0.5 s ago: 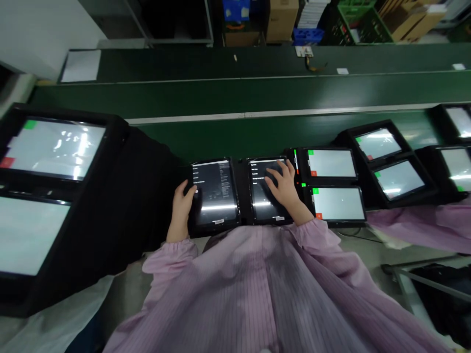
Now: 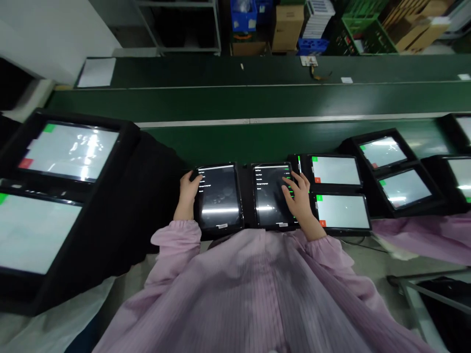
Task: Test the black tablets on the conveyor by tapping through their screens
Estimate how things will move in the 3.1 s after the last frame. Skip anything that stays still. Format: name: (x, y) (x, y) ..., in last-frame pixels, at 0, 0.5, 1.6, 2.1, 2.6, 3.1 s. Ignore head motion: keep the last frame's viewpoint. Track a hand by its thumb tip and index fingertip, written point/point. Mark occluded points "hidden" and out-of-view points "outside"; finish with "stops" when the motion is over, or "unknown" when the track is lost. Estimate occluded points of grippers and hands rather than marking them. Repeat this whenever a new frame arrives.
black tray holding two tablets: (246, 196) (246, 196) (256, 201) (297, 196) (335, 191) (338, 188)
left hand: (200, 174)/(196, 169) (195, 183)/(196, 179) (199, 201)/(205, 195) (244, 173)/(250, 169) (211, 190)/(212, 189) (234, 174)/(229, 161)
right hand: (282, 186)/(279, 179) (279, 190)/(276, 184) (302, 194)/(297, 198) unknown

